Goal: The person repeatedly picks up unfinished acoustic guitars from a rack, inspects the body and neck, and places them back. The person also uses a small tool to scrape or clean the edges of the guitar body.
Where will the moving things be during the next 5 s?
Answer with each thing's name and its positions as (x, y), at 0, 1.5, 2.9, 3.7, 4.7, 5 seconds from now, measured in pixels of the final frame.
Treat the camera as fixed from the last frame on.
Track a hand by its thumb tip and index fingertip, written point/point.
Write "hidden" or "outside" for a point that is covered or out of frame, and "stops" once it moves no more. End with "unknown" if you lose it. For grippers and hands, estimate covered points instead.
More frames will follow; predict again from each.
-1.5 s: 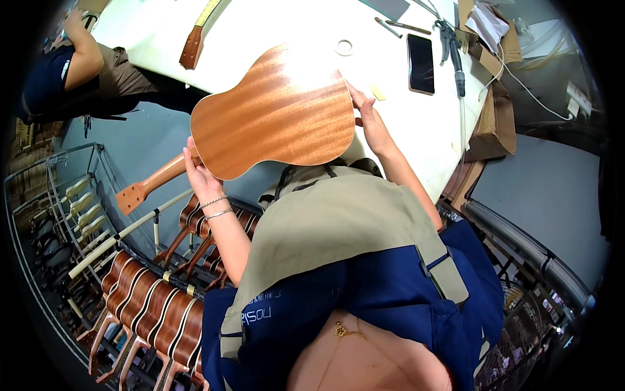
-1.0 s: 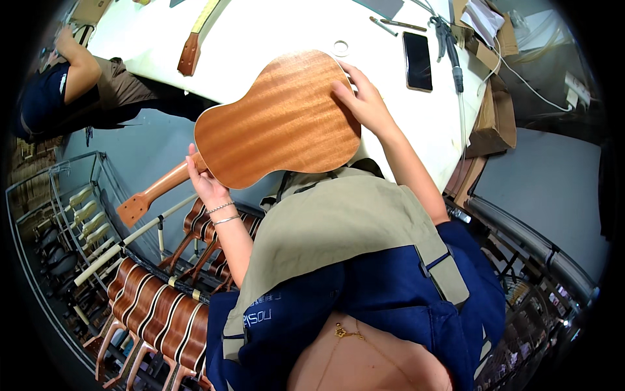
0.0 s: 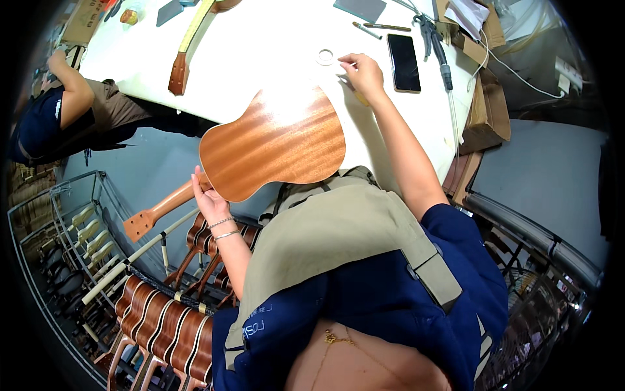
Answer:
wooden ukulele with white binding: (269, 142) (325, 85) (325, 85) (297, 116) (272, 154) (279, 152)
roll of masking tape: (325, 57) (360, 118) (334, 48) stops
left hand: (192, 177)/(198, 167) (331, 107)/(327, 104) (275, 69)/(253, 56) (202, 152)/(205, 147) (178, 216)/(172, 184) (179, 216)/(171, 185)
right hand: (338, 63)/(338, 61) (353, 113)/(358, 106) (383, 85)/(389, 74) (402, 94)/(367, 87) (372, 119)/(365, 94) (372, 123)/(371, 95)

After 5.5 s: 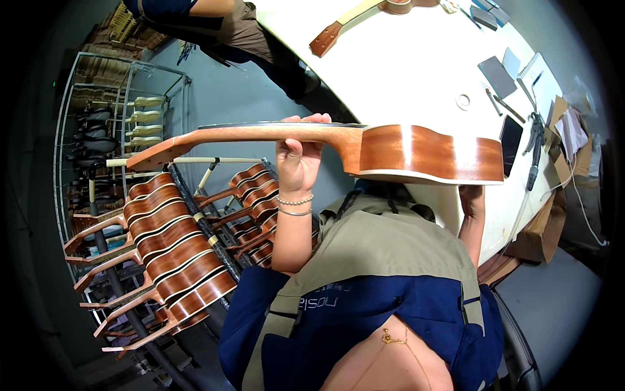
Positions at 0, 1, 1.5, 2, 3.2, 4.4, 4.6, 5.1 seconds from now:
wooden ukulele with white binding: (405, 152) (397, 150) (391, 144) (397, 144) (390, 145) (397, 114) (397, 114) (398, 131)
roll of masking tape: (464, 101) (464, 101) (420, 85) (388, 83) (390, 71) hidden hidden hidden
left hand: (288, 146)/(295, 116) (291, 96)/(306, 86) (316, 81)/(279, 74) (371, 94)/(364, 85) (332, 83)/(331, 81) (344, 74)/(339, 73) (352, 75)/(338, 67) (332, 80)/(362, 84)
right hand: (460, 178)/(472, 153) (465, 120)/(468, 111) (415, 86)/(415, 84) (391, 105)/(392, 92) (377, 97)/(373, 47) (395, 144)/(412, 97) (395, 146)/(413, 97) (453, 102)/(454, 84)

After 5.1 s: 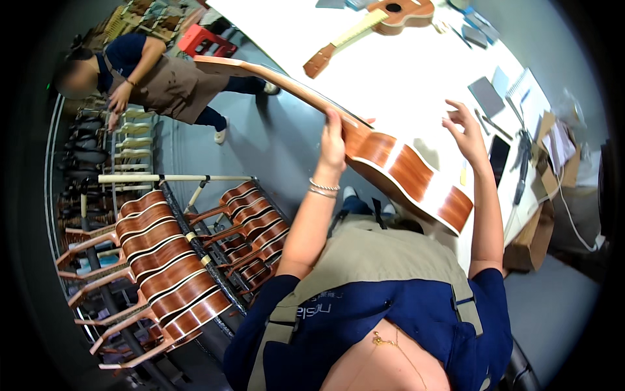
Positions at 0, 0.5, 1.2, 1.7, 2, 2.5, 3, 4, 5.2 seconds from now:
wooden ukulele with white binding: (391, 164) (394, 167) (406, 155) (390, 157) (390, 161) (404, 164) (426, 60) outside (389, 25)
wooden ukulele with white binding: (195, 315) (195, 315) (195, 315) (195, 315) (195, 315) (195, 315) (195, 315) (195, 315) (265, 359)
left hand: (326, 109)/(355, 112) (332, 117)/(363, 119) (299, 105)/(308, 88) (275, 117)/(286, 105) (278, 122)/(285, 109) (293, 131)/(288, 95) (322, 107)/(321, 95) (318, 57)/(292, 38) outside
right hand: (442, 126)/(444, 108) (478, 154)/(469, 146) (481, 184)/(461, 164) (452, 186)/(432, 184) (449, 187)/(429, 185) (471, 185)/(449, 172) (485, 147)/(473, 134) (441, 162)/(430, 156) (316, 184)/(312, 190)

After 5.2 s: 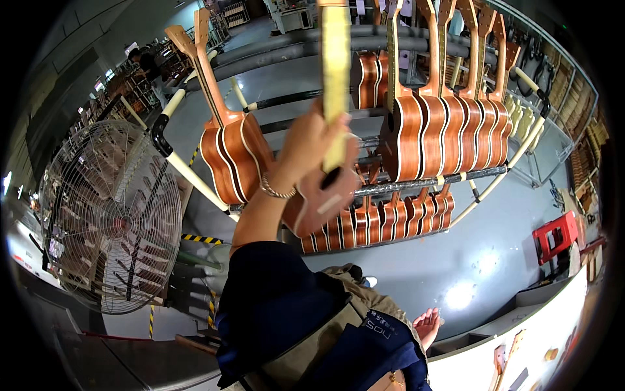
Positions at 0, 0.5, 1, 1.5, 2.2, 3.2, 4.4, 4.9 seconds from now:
wooden ukulele with white binding: (327, 186) (443, 312) (455, 336) (457, 344) (435, 372) (432, 368) (438, 347) (441, 357)
left hand: (341, 114)/(329, 106) (495, 266)/(498, 265) (519, 284)/(518, 288) (519, 292)/(515, 296) (515, 334)/(510, 338) (510, 330)/(507, 334) (445, 354)/(447, 357) (481, 325)/(475, 333)
right hand: (438, 314)/(433, 306) (432, 368)/(436, 355) outside/(430, 387) outside outside outside (437, 387)/outside outside

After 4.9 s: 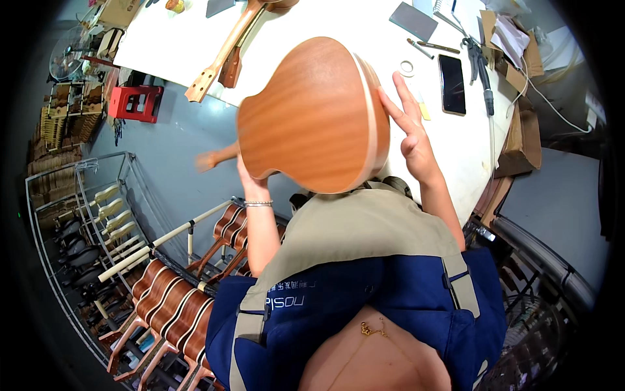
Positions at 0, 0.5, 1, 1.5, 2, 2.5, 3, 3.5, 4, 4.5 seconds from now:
wooden ukulele with white binding: (303, 119) (306, 135) (334, 121) (337, 133) (324, 134) (343, 120) (354, 120) (355, 121) (354, 122) (317, 110)
scraper blade with yellow grip: (423, 107) (423, 107) (424, 103) (425, 100) (426, 98) (396, 72) (368, 82) (369, 106) (377, 127) (425, 87)
left hand: (240, 141)/(251, 128) (213, 138)/(208, 128) (264, 112)/(249, 86) (265, 129)/(223, 96) (258, 49)/(241, 32) (319, 20)/outside (339, 22)/outside (342, 22)/outside (336, 22)/outside (213, 89)/(230, 87)
right hand: (399, 146)/(377, 94) (367, 149)/(387, 91) (371, 144)/(386, 84) (386, 143)/(402, 91) (419, 100)/(428, 95) (401, 79)/(398, 74) (376, 81)/(373, 75) (386, 97)/(386, 93) (396, 117)/(395, 112) (423, 111)/(410, 95)

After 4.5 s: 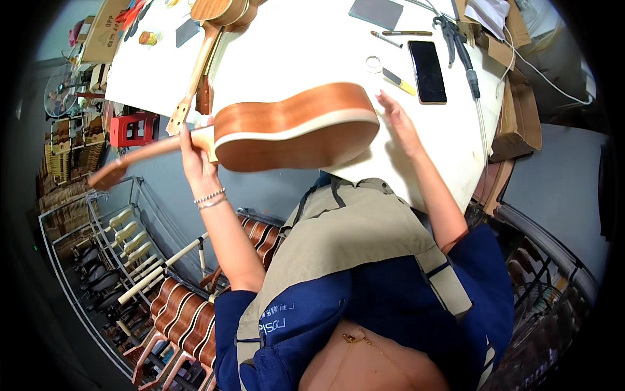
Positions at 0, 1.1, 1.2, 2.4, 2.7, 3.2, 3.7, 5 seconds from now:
wooden ukulele with white binding: (285, 127) (283, 134) (282, 134) (286, 136) (287, 148) (307, 147) (289, 154) (285, 342)
left hand: (183, 128)/(199, 122) (196, 184)/(206, 167) (195, 184)/(204, 167) (191, 182)/(202, 165) (189, 198)/(192, 173) (206, 198)/(209, 174) (171, 214)/(173, 176) (234, 356)/(224, 353)
right hand: (392, 108)/(380, 92) (395, 105)/(357, 97) (397, 104)/(358, 98) (395, 103)/(361, 104) (369, 140)/(367, 108) (384, 127)/(379, 106) (383, 101)/(358, 113) (312, 176)/(311, 191)

